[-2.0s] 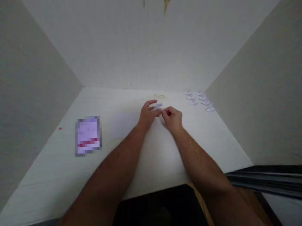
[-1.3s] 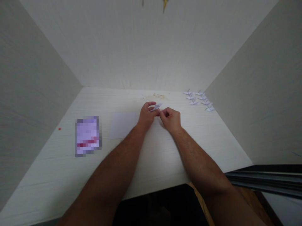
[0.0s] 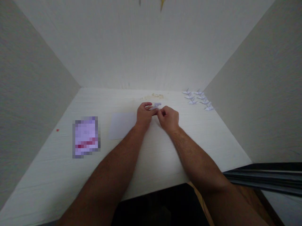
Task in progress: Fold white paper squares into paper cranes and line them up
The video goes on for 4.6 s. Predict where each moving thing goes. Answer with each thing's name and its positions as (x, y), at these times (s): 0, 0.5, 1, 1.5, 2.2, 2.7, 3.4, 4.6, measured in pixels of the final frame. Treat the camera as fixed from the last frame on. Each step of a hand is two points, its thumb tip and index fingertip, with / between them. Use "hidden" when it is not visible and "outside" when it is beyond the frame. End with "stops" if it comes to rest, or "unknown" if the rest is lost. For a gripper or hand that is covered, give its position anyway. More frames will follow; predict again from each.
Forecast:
white paper crane: (156, 107) (158, 106) (160, 110) (162, 109) (161, 111) (161, 111) (193, 105) (194, 106)
left hand: (159, 110)/(151, 104) (157, 108)/(155, 104) (159, 108)/(157, 107) (162, 108)/(160, 104) (162, 107)/(160, 107) stops
right hand: (159, 110)/(160, 115) (162, 110)/(162, 113) (163, 110)/(163, 112) (165, 108)/(164, 108) (164, 109)/(162, 110) (164, 109)/(162, 111) (198, 107)/(196, 109) (199, 109)/(198, 111)

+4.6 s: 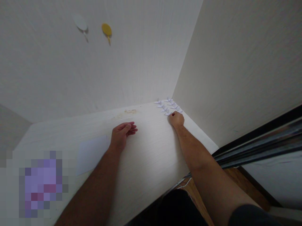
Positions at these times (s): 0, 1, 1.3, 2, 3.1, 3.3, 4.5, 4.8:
left hand: (133, 124)/(134, 124) (133, 124)/(134, 124) (133, 124)/(134, 124) (133, 124)/(134, 124) (133, 124)/(134, 124) (133, 124)/(134, 124) (130, 126)/(131, 126) (112, 141)/(100, 136)
right hand: (172, 115)/(172, 116) (172, 115)/(172, 116) (171, 115)/(172, 116) (171, 115)/(171, 116) (171, 115)/(171, 116) (172, 115)/(171, 116) (139, 119)/(140, 124) (140, 119)/(141, 124)

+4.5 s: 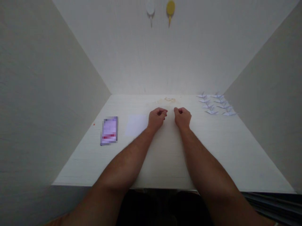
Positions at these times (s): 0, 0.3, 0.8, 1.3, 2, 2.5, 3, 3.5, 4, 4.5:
white paper square: (137, 126) (137, 126) (136, 126) (140, 125) (141, 127) (142, 128) (143, 128) (142, 126) (142, 121) (143, 118)
left hand: (166, 111)/(167, 112) (149, 119)/(142, 112) (144, 125)/(135, 114) (135, 120)/(132, 111) (144, 129)/(143, 116) (143, 125)/(144, 114) (143, 124)/(142, 123) (148, 141)/(148, 118) (145, 128)/(145, 110) (146, 124)/(143, 116)

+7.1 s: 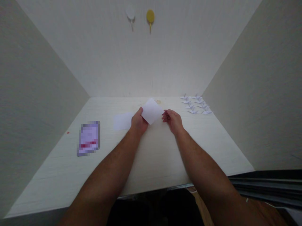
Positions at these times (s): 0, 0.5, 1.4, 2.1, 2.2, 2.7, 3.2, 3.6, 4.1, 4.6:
white paper square: (152, 111) (157, 111) (159, 108) (158, 108) (158, 107) (159, 108) (159, 109) (159, 109) (156, 112) (160, 115)
left hand: (142, 106)/(148, 105) (145, 105)/(148, 107) (149, 110)/(150, 111) (151, 109)/(150, 111) (151, 109)/(149, 111) (150, 109)/(149, 112) (150, 109)/(150, 112) (151, 109)/(150, 112) (153, 110)/(153, 113) (157, 111)/(157, 114)
right hand: (167, 110)/(164, 112) (165, 112)/(167, 115) (167, 110)/(169, 113) (168, 110)/(169, 113) (168, 109)/(169, 113) (172, 107)/(169, 110) (171, 108)/(171, 111) (169, 110)/(169, 112) (160, 116)/(164, 115) (158, 118)/(163, 111)

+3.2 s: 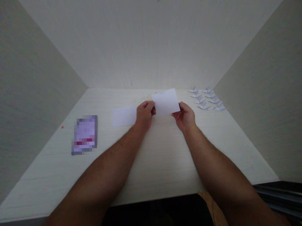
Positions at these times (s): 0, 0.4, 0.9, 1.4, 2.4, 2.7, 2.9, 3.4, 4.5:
white paper square: (166, 102) (165, 103) (162, 106) (166, 109) stops
left hand: (155, 102)/(154, 106) (156, 102)/(155, 106) (159, 103)/(158, 107) (163, 105)/(163, 108) (160, 105)/(159, 106) stops
right hand: (180, 102)/(179, 105) (177, 104)/(177, 106) (166, 110)/(171, 110) (165, 113)/(170, 104) (169, 107)/(172, 107) stops

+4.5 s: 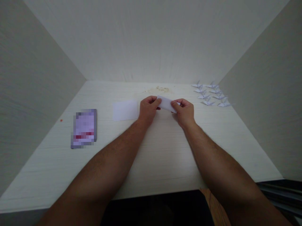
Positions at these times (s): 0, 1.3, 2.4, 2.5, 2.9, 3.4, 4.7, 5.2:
white paper square: (167, 104) (169, 107) (170, 106) (170, 105) (170, 105) (173, 102) (169, 109) (166, 106)
left hand: (162, 99)/(160, 102) (165, 101)/(162, 106) (167, 104)/(164, 109) (166, 103)/(163, 109) (169, 107)/(165, 112) (170, 113)/(168, 116) (167, 105)/(165, 106) (160, 100)/(159, 102)
right hand: (171, 101)/(172, 103) (170, 103)/(173, 106) (171, 102)/(174, 105) (171, 102)/(174, 105) (173, 101)/(175, 104) (176, 99)/(179, 102) (168, 104)/(170, 105) (182, 98)/(183, 100)

